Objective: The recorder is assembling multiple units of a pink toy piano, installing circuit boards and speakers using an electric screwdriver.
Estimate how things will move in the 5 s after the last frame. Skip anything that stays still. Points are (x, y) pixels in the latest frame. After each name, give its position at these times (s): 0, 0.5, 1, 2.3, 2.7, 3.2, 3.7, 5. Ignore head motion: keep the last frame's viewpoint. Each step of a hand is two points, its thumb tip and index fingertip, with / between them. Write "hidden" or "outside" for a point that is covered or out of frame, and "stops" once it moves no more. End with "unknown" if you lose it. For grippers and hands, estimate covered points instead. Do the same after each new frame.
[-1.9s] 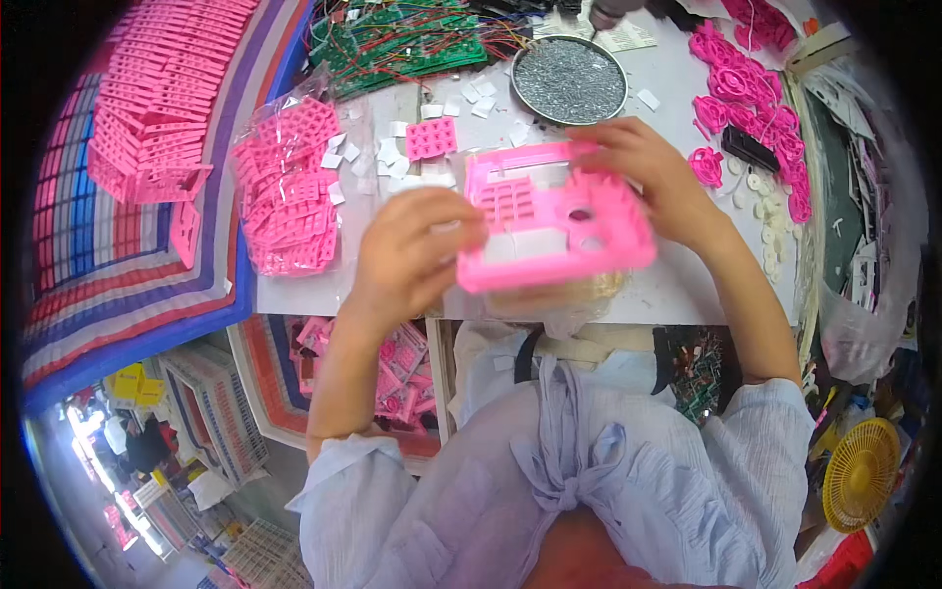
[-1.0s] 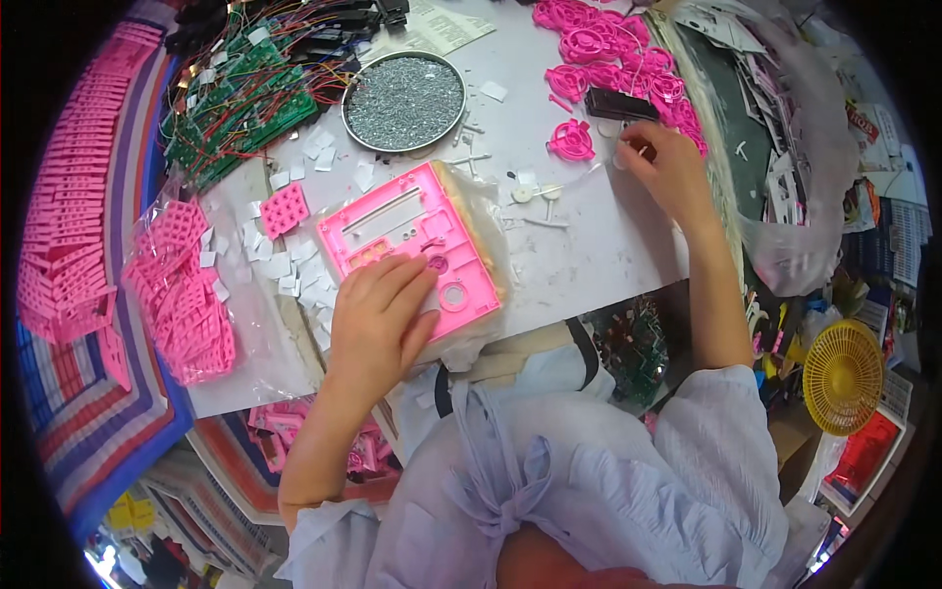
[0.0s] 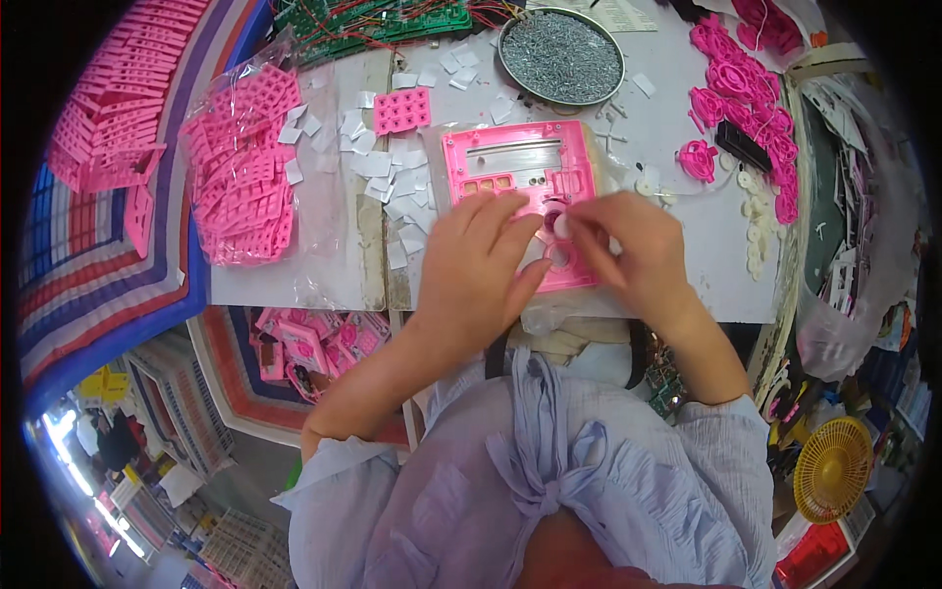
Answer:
gray electric screwdriver: hidden hidden hidden (820, 284) (785, 278) (716, 213) (783, 210) (849, 81)
pink button keypad: (402, 110) (402, 110) (402, 110) (402, 110) (402, 110) (402, 110) (402, 110) (473, 197)
left hand: (540, 262)/(535, 235) (525, 262)/(527, 231) (534, 143)/(524, 128) (558, 260)/(552, 251) (562, 277)/(560, 261) (542, 256)/(538, 247) (538, 251)/(545, 242) (424, 190)/(463, 200)
right hand: (574, 235)/(576, 219) (559, 211)/(564, 193) (703, 144)/(758, 135) (732, 307)/(729, 230) (659, 288)/(672, 228) (576, 207)/(600, 190) (662, 219)/(663, 177) (545, 202)/(519, 162)

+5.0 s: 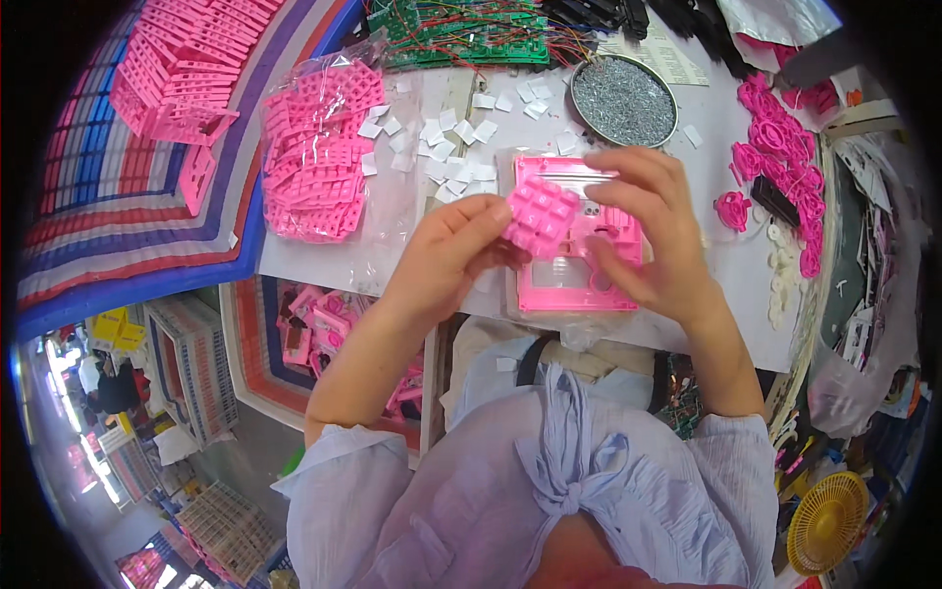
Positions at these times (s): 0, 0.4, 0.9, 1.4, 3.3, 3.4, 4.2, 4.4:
pink button keypad: (540, 215) (558, 296) (551, 229) hidden (542, 225) stops
brown-backed circuit board with wires: hidden hidden hidden hidden (465, 183) (479, 233) (473, 255) (446, 260)
left hand: (498, 202)/(528, 217) (523, 305)/(526, 304) (527, 277)/(541, 255) (482, 185)/(483, 162) (427, 215)/(399, 186) (427, 236)/(456, 204) (447, 269)/(486, 233) (429, 273)/(451, 250)
right hand: (599, 229)/(585, 190) (578, 305)/(574, 282) (557, 224)/(573, 216) (542, 328)/(540, 225) (540, 182)/(525, 172) (550, 197)/(534, 184) (535, 239)/(532, 257) (650, 261)/(630, 242)

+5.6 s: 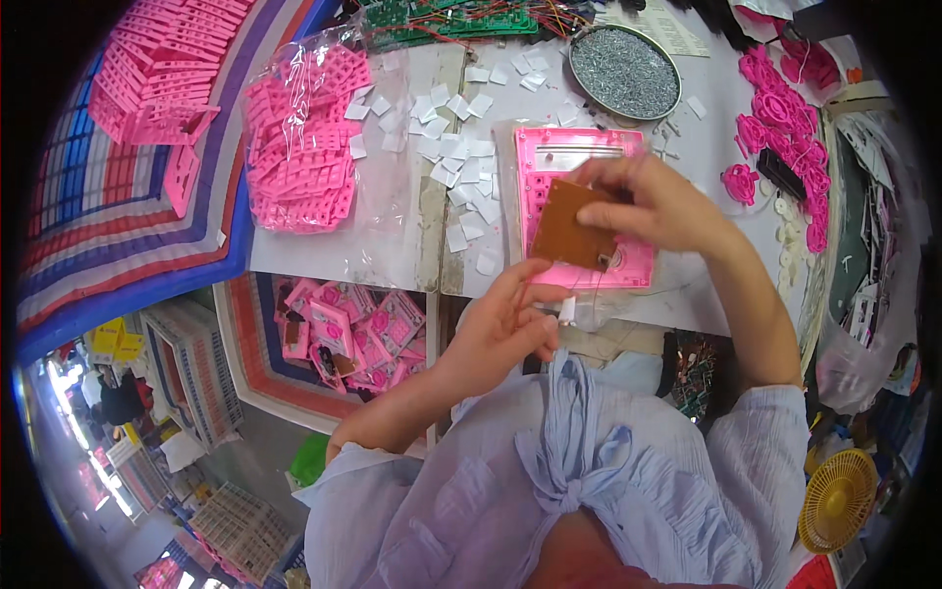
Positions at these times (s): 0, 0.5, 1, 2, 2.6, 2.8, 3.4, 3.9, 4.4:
gray electric screwdriver: hidden hidden hidden hidden hidden hidden (714, 184) (698, 220) (828, 159)
brown-backed circuit board with wires: (575, 225) (560, 201) (557, 200) (562, 195) (556, 204) (564, 202) stops
left hand: (545, 321)/(545, 259) (520, 342)/(516, 280) (554, 292)/(555, 231) (535, 291)/(550, 239) (524, 266)/(547, 233) (529, 237)/(548, 225) (554, 231)/(576, 216) stops
right hand: (582, 223)/(578, 203) (564, 190)/(559, 161) (578, 208)/(574, 161) (576, 274)/(563, 213) (713, 248)/(700, 177) unknown

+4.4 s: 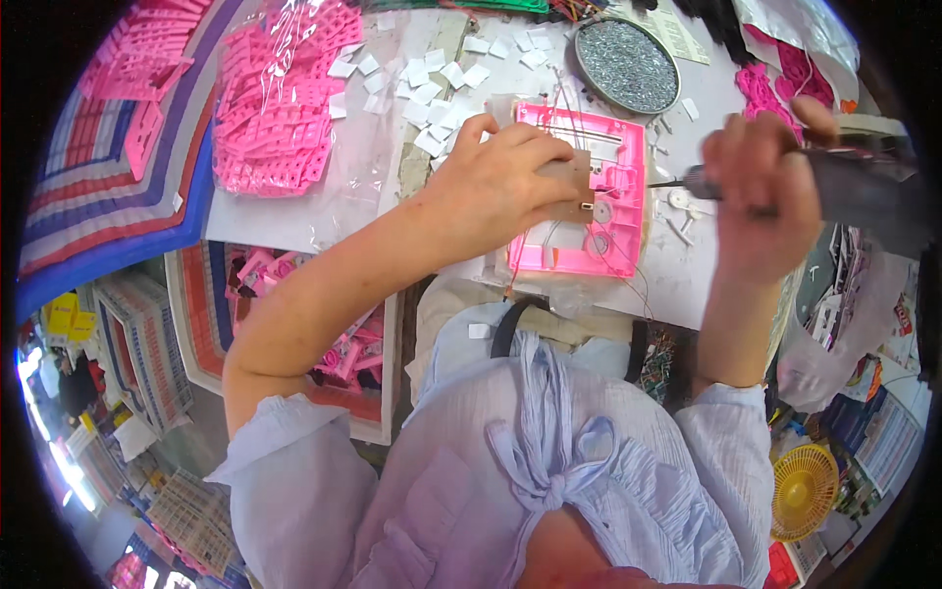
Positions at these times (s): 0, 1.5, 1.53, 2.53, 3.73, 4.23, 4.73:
gray electric screwdriver: (839, 184) (823, 84) (823, 84) (823, 84) (816, 119) (834, 240) (797, 197)
left hand: (541, 210)/(565, 198) (539, 197)/(540, 186) (535, 200)/(535, 190) (535, 228)/(558, 199) (647, 94)/(628, 82) (595, 214)/(596, 206) (551, 216)/(562, 194)
right hand: (781, 170)/(776, 96) (747, 193)/(792, 154) (756, 191)/(797, 156) (590, 231)/(588, 190) (786, 115)/(770, 68) (790, 228)/(785, 161) (708, 164)/(718, 128)

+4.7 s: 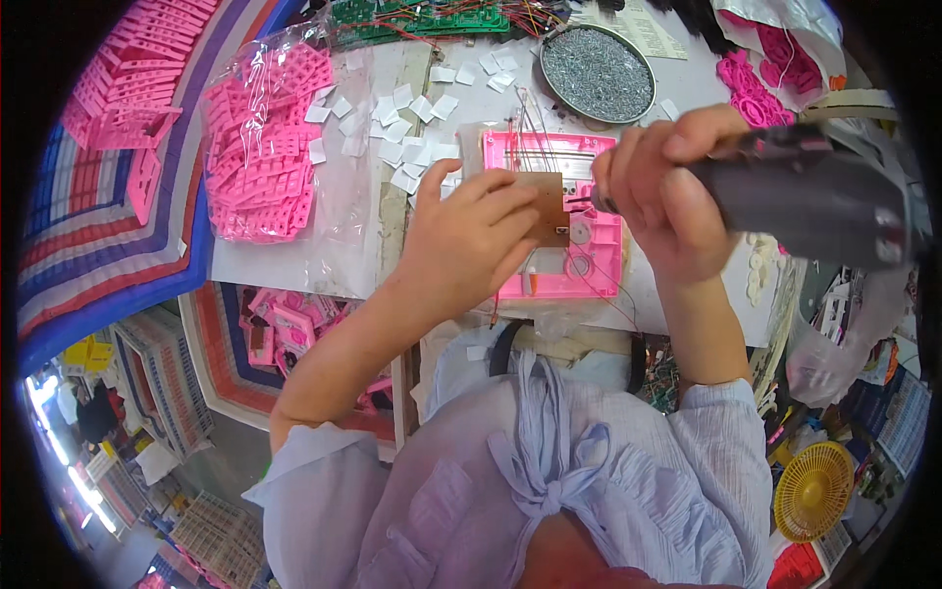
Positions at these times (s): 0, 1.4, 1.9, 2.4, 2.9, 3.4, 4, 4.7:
gray electric screwdriver: (773, 199) (738, 257) (800, 268) (749, 171) (646, 122) (692, 66) (852, 84) (852, 84)
left hand: (528, 241)/(535, 219) (523, 284)/(527, 271) (528, 276)/(529, 266) (521, 267)/(510, 246) (519, 273)/(516, 244) (514, 280)/(505, 278) (498, 273)/(502, 262) (509, 260)/(503, 246)
right hand: (657, 183)/(669, 139) (592, 300)/(594, 239) (698, 326)/(676, 240) (578, 175)/(572, 134) (483, 158)/(504, 144) (558, 112)/(554, 46) (528, 267)/(513, 249) (527, 242)/(532, 231)

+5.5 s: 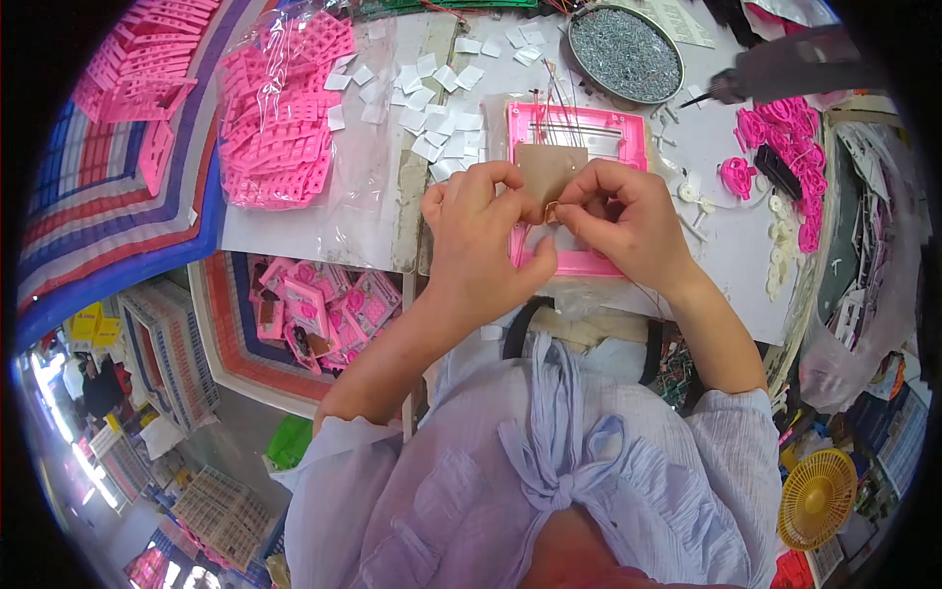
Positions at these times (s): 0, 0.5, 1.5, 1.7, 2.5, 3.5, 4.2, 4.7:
left hand: (529, 235)/(532, 225) (539, 230)/(535, 219) (535, 226)/(546, 202) (536, 227)/(546, 199) (467, 240)/(482, 214) (535, 229)/(535, 215) (605, 234)/(612, 218) (627, 219)/(636, 200)
right hand: (563, 214)/(567, 209) (561, 219)/(561, 200) (562, 253)/(558, 236) (566, 258)/(555, 239) (563, 267)/(548, 228) (573, 275)/(563, 244) (640, 266)/(641, 249) (636, 288)/(640, 274)

